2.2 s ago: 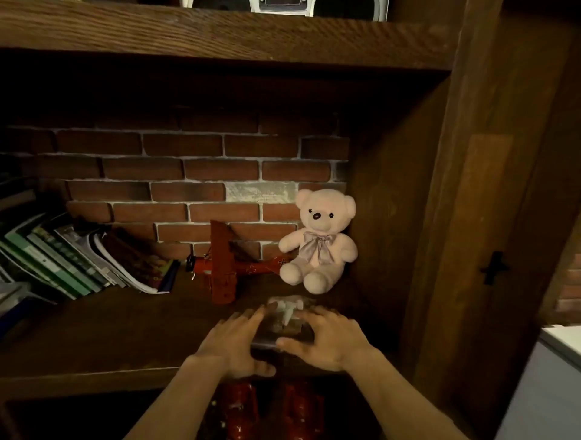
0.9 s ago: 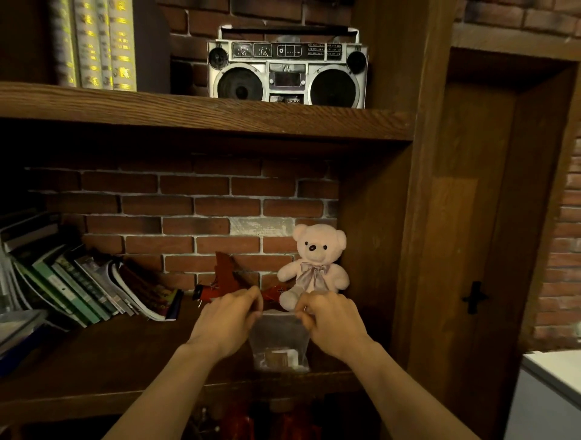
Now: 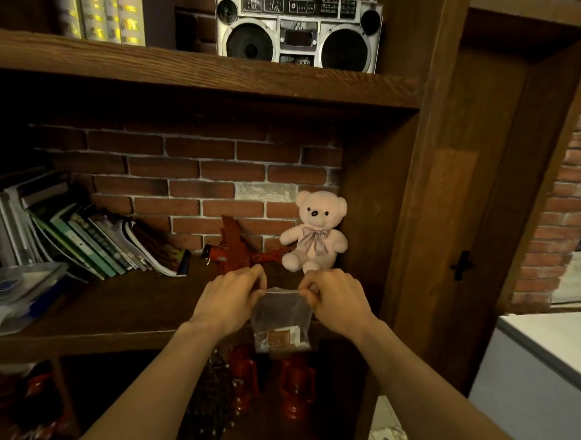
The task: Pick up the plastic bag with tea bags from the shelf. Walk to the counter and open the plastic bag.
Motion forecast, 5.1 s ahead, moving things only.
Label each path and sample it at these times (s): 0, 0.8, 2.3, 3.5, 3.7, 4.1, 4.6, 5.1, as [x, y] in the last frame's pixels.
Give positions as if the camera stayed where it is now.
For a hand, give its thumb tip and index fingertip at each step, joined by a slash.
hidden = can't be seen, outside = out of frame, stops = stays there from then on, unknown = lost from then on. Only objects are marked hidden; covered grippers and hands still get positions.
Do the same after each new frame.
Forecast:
clear plastic bag: [281, 321] outside hidden hidden hidden hidden hidden hidden
bunch of orange tea bags: [280, 339] outside hidden hidden hidden hidden hidden hidden
left hand: [264, 290]/[263, 288] [430, 381]/[441, 386] unknown
right hand: [302, 288]/[302, 290] [490, 387]/[483, 386] unknown

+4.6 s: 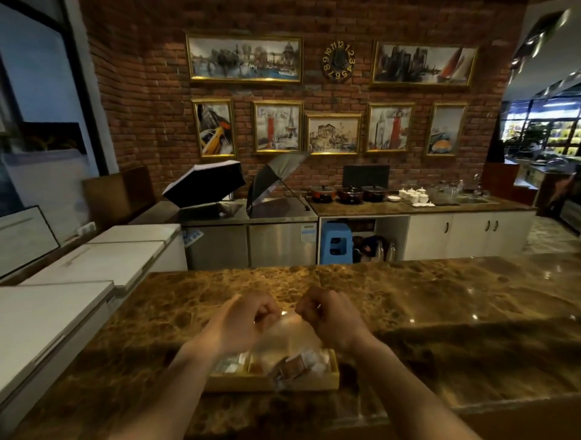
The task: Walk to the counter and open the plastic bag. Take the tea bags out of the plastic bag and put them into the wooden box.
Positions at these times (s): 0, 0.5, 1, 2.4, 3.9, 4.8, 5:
clear plastic bag: [290, 349] [293, 314] [273, 297] [284, 270] [272, 319] [311, 318] [314, 317]
bunch of orange tea bags: [296, 367] [288, 338] [271, 323] [301, 284] [277, 302] [311, 295] [311, 295]
left hand: [276, 319]/[281, 320] [287, 286]/[293, 286] [280, 277]/[284, 274] [254, 270]/[261, 272] [268, 304]/[270, 299] [305, 301]/[303, 298] [309, 300]/[306, 298]
right hand: [301, 309]/[297, 313] [301, 288]/[295, 287] [284, 272]/[278, 274] [307, 287]/[302, 290] [281, 293]/[280, 290] [316, 289]/[315, 280] [316, 288]/[317, 282]

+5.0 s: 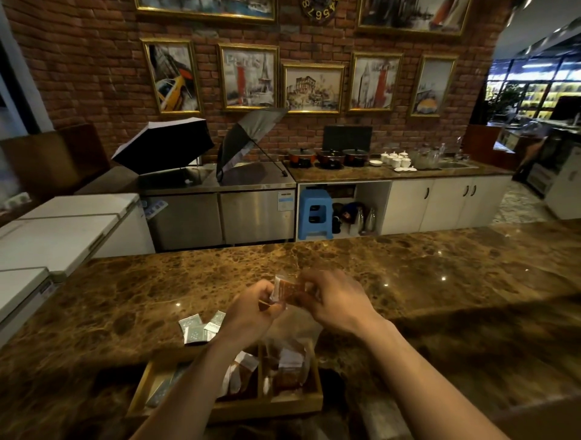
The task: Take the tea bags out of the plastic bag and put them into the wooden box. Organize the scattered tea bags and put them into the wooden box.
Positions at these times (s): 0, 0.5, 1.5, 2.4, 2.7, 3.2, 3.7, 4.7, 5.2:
clear plastic bag: [290, 331] [290, 294] [248, 305] [267, 295] [323, 290] [395, 350] [405, 348] stops
bunch of orange tea bags: [287, 291] [283, 256] [248, 366] stops
left hand: [283, 305]/[280, 303] [281, 273]/[279, 261] [246, 309]/[232, 284] [237, 302]/[233, 281] [292, 271]/[280, 260] [365, 306]/[351, 285] [319, 317]/[310, 298] [243, 373]/[246, 358] [242, 376]/[248, 358]
right hand: [293, 293]/[294, 282] [290, 260]/[289, 248] [257, 269]/[256, 273] [298, 260]/[297, 254] [369, 277]/[370, 272] [437, 335]/[452, 330] [399, 325]/[404, 310] [276, 372]/[273, 356] [254, 366]/[251, 345]

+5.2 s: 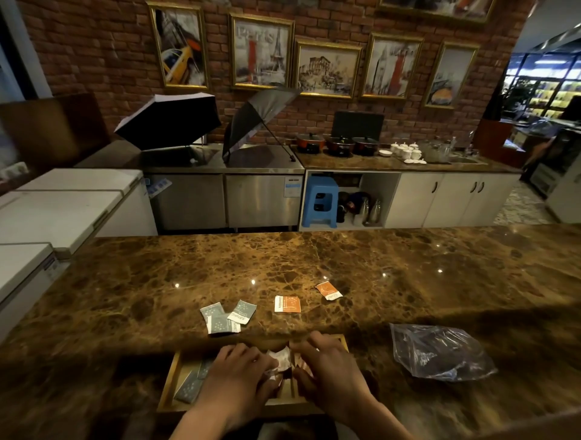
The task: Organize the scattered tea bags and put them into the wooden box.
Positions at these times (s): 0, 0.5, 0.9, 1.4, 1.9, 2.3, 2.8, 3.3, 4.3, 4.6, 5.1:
bunch of orange tea bags: [279, 362] [269, 369] [276, 368] [269, 373] stops
orange and white tea bag: [288, 304] [288, 304] [288, 304] [288, 304] [291, 304] [287, 317] [288, 315] [270, 318] hidden hidden hidden
orange and white tea bag: [329, 290] [329, 290] [329, 290] [329, 290] [326, 290] [327, 300] [334, 311] [333, 314] hidden hidden hidden
green and white tea bags: [219, 319] [219, 319] [219, 319] [219, 319] [219, 319] [219, 319] [219, 319] [219, 319] [219, 319] [219, 319] [206, 329]
left hand: [281, 374]/[282, 355] [262, 382]/[262, 365] [260, 381]/[260, 372] [253, 329]/[257, 326] [293, 308]/[296, 293] [287, 331]/[282, 320] [289, 307]/[288, 301] [271, 322]/[273, 305] [234, 326]/[236, 320] [221, 322]/[224, 315] [201, 323]/[197, 319]
right hand: [292, 365]/[287, 342] [275, 367]/[275, 358] [284, 328]/[279, 321] [294, 315]/[291, 310] [329, 295]/[324, 281] [334, 321]/[336, 310] [339, 310]/[332, 308] [328, 313]/[325, 308] [280, 328]/[281, 326] [260, 318]/[254, 304] [246, 316]/[241, 310]

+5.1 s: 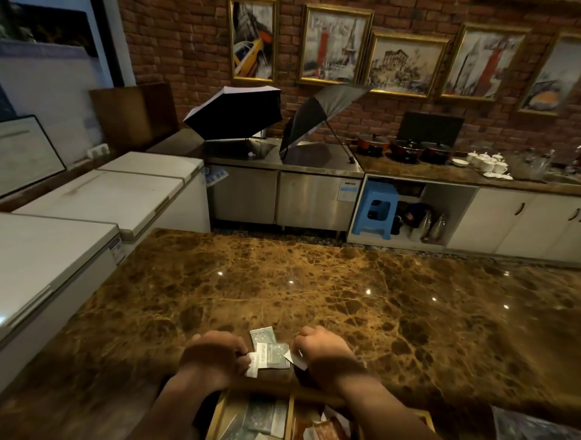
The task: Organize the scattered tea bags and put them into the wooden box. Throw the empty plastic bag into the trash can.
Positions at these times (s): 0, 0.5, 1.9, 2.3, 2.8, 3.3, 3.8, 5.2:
green and white tea bags: [255, 358] [250, 361] [270, 349] [262, 329] [244, 433] outside outside hidden
green and white tea bags: [295, 358] [284, 349] [369, 358] [346, 358] [307, 377] [296, 394] outside hidden
left hand: [252, 355]/[247, 346] [243, 364]/[234, 352] [270, 352]/[274, 334] [268, 339]/[260, 331] outside/[234, 414] [261, 438]/[254, 415] [232, 427]/[229, 394] outside/[540, 361]
right hand: [303, 353]/[296, 343] [280, 354]/[289, 340] [367, 362]/[374, 359] [349, 360]/[344, 354] [317, 376]/[319, 355] [303, 390]/[310, 365] [275, 398]/[278, 375] outside

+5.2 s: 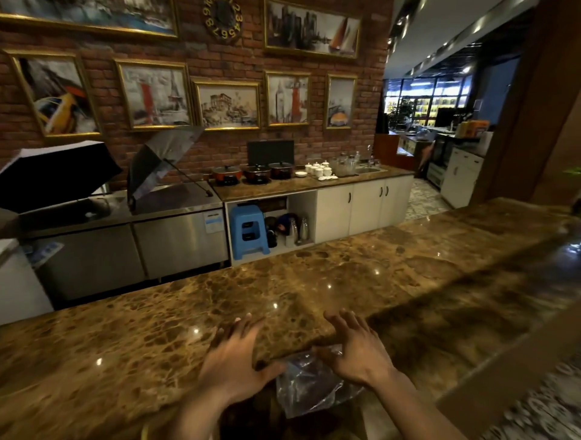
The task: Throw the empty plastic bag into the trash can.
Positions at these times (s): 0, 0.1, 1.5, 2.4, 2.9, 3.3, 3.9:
clear plastic bag: [315, 381] [315, 381] [295, 265] [171, 194] outside outside hidden
left hand: [289, 360]/[266, 312] [307, 369]/[287, 317] [267, 275]/[280, 240] [132, 213]/[137, 177] outside outside unknown
right hand: [313, 346]/[325, 308] [327, 352]/[336, 313] [324, 272]/[316, 253] [204, 202]/[197, 186] outside outside unknown

